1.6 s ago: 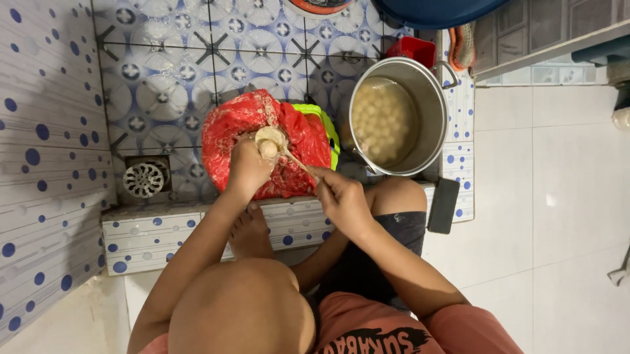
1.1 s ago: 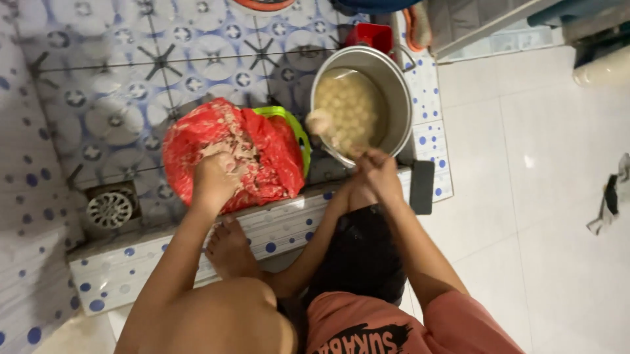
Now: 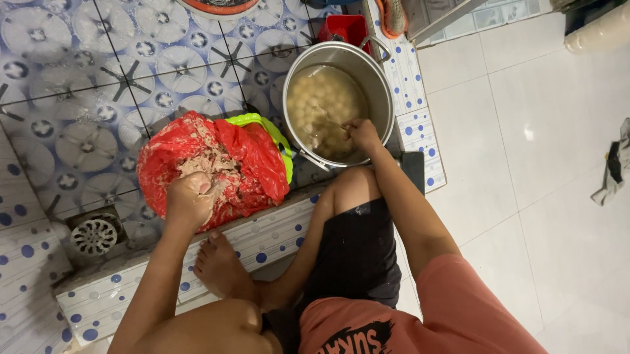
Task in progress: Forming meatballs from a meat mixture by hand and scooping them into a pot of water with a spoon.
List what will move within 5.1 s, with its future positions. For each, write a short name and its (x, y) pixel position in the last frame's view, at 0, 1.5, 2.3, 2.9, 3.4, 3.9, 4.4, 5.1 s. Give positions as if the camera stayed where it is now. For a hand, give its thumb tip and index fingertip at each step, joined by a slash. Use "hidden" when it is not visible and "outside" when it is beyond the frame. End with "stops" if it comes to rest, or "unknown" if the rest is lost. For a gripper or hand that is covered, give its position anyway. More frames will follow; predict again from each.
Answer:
small pale spoon: (333, 122) (243, 204) (259, 195) (268, 165) stops
handful of pinkish meat paste: (199, 186) (197, 184) (180, 185) (183, 177) (196, 182) (193, 185) stops
left hand: (220, 186)/(206, 197) (224, 183)/(207, 166) (192, 172)/(190, 161) (217, 170)/(203, 178) (219, 173)/(215, 168) (213, 175)/(209, 177) (222, 184)/(209, 196) (233, 182)/(222, 169)
right hand: (349, 127)/(344, 125) (276, 201)/(268, 200) (287, 193)/(283, 195) (290, 175)/(283, 173) stops

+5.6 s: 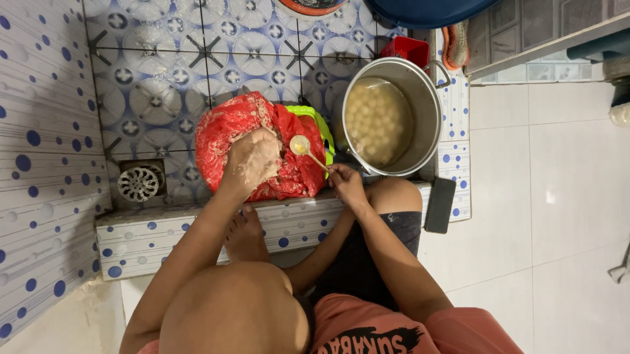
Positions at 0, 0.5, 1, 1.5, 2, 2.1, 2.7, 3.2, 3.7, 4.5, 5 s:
small pale spoon: (311, 155) (311, 155) (314, 153) (303, 141) (286, 151) (286, 154) (319, 155) (392, 116) (390, 108) (395, 97) (400, 108)
pale round meatball: hidden hidden hidden (264, 151) (258, 150) (260, 150) (305, 142) (382, 109) hidden hidden hidden
left hand: (279, 148)/(275, 153) (287, 157)/(275, 159) (283, 147)/(279, 153) (292, 159)/(282, 157) (289, 149)/(272, 159) (285, 152)/(274, 154) (274, 165)/(270, 164) (271, 164)/(265, 167) (275, 165)/(265, 169) (276, 166)/(262, 171) (278, 157)/(263, 162)
right hand: (330, 170)/(325, 168) (331, 171)/(325, 169) (335, 169)/(329, 167) (333, 172)/(324, 161) (319, 184)/(308, 173) (315, 186)/(305, 174) (348, 176)/(342, 176) (406, 128)/(402, 123) (400, 125)/(397, 122) (410, 118)/(406, 110) (412, 136)/(410, 124)

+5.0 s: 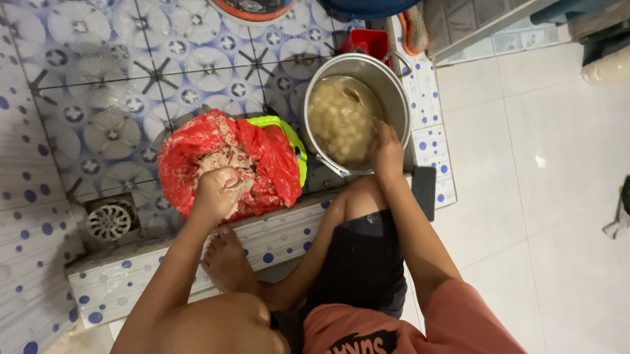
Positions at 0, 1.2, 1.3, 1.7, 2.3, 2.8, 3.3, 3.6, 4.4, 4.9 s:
small pale spoon: (362, 106) (253, 189) (253, 190) (254, 192) (239, 198) (262, 184) (249, 199) (238, 201) (246, 196) (282, 167)
handful of pinkish meat paste: (226, 183) (217, 193) (216, 195) (216, 196) (214, 191) (214, 192) (205, 190) (211, 186) (230, 190) (212, 181)
left hand: (244, 177)/(228, 185) (221, 160)/(219, 178) (219, 160)/(216, 178) (217, 158)/(208, 176) (199, 160)/(212, 170) (200, 160)/(205, 182) (191, 155)/(198, 176) (193, 160)/(204, 171) (218, 170)/(235, 172) (230, 170)/(222, 167)
right hand: (379, 134)/(374, 122) (282, 209)/(271, 203) (283, 211)/(272, 204) (282, 216)/(271, 206) (278, 221)/(264, 211) (290, 205)/(280, 197) (278, 219)/(268, 212) (275, 222)/(261, 212) (289, 211)/(272, 204) (312, 191)/(299, 180)

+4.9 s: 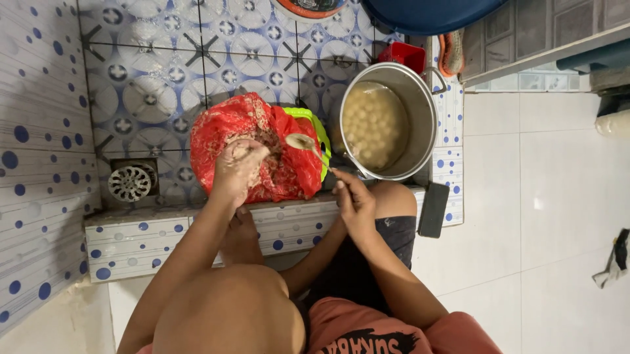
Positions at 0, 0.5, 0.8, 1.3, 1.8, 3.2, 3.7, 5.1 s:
small pale spoon: (317, 154) (321, 154) (319, 156) (335, 147) (579, 206) hidden hidden (313, 162)
handful of pinkish meat paste: (246, 157) (254, 156) (255, 160) (258, 161) (259, 162) (258, 153) (251, 157) (256, 164)
left hand: (265, 149)/(258, 145) (269, 155)/(270, 156) (272, 150)/(270, 149) (284, 166)/(269, 171) (265, 155)/(265, 152) (276, 147)/(276, 144) (279, 163)/(270, 161) (283, 161)/(278, 162)
right hand: (341, 182)/(332, 170) (345, 181)/(338, 171) (343, 181)/(335, 171) (344, 177)/(334, 172) (520, 268)/(492, 308) (451, 226)/(441, 247) (481, 242)/(468, 272) (344, 192)/(333, 180)

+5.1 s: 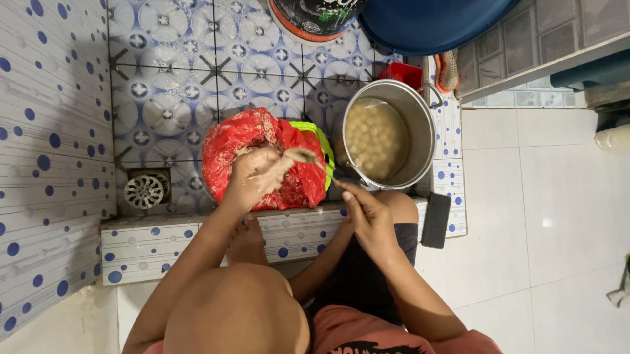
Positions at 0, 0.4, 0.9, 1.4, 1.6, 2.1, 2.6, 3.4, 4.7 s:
small pale spoon: (318, 165) (304, 160) (287, 162) (285, 177) (313, 170) (398, 161) (391, 153) (393, 127) (278, 186)
handful of pinkish meat paste: (265, 168) (266, 174) (258, 173) (250, 175) (249, 171) (252, 170) (251, 171) (254, 170) (244, 167)
pale round meatball: hidden (268, 167) (256, 161) (268, 165) (298, 156) (385, 156) hidden hidden hidden
left hand: (290, 166)/(285, 167) (290, 179)/(282, 167) (289, 167)/(276, 168) (264, 168)/(262, 162) (262, 170)/(263, 165) (266, 169)/(256, 175) (265, 175)/(257, 179) (274, 175)/(260, 180) (253, 150)/(241, 157)
right hand: (346, 194)/(336, 183) (332, 191)/(323, 180) (321, 196)/(311, 184) (312, 196)/(302, 194) (337, 188)/(330, 189) (411, 171)/(410, 172) (403, 162)/(400, 164) (402, 152)/(399, 144) (299, 209)/(293, 204)

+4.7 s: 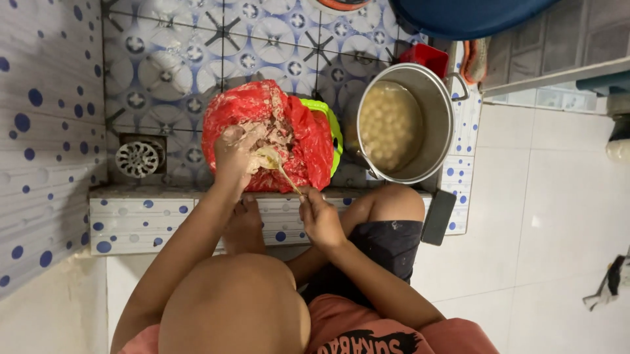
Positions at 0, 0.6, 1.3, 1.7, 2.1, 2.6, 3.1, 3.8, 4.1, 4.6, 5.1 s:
small pale spoon: (282, 171) (274, 170) (280, 173) (294, 164) (325, 155) (325, 147) stops
handful of pinkish meat paste: (247, 148) (252, 148) (262, 157) (262, 160) (257, 150) (258, 149) (262, 147) (255, 143) (258, 146) stops
left hand: (258, 130)/(245, 136) (257, 130)/(258, 131) (258, 137)/(278, 139) (270, 146)/(270, 144) (279, 145)/(272, 140) (267, 135)/(270, 141) (285, 149)/(277, 150) (276, 133)/(272, 137) (283, 146)/(276, 143) (287, 142)/(281, 146) (287, 151)/(271, 157)
right hand: (302, 199)/(296, 192) (298, 198)/(291, 185) (313, 194)/(300, 182) (322, 187)/(310, 174) (344, 176)/(335, 171) (340, 165)/(333, 161) stops

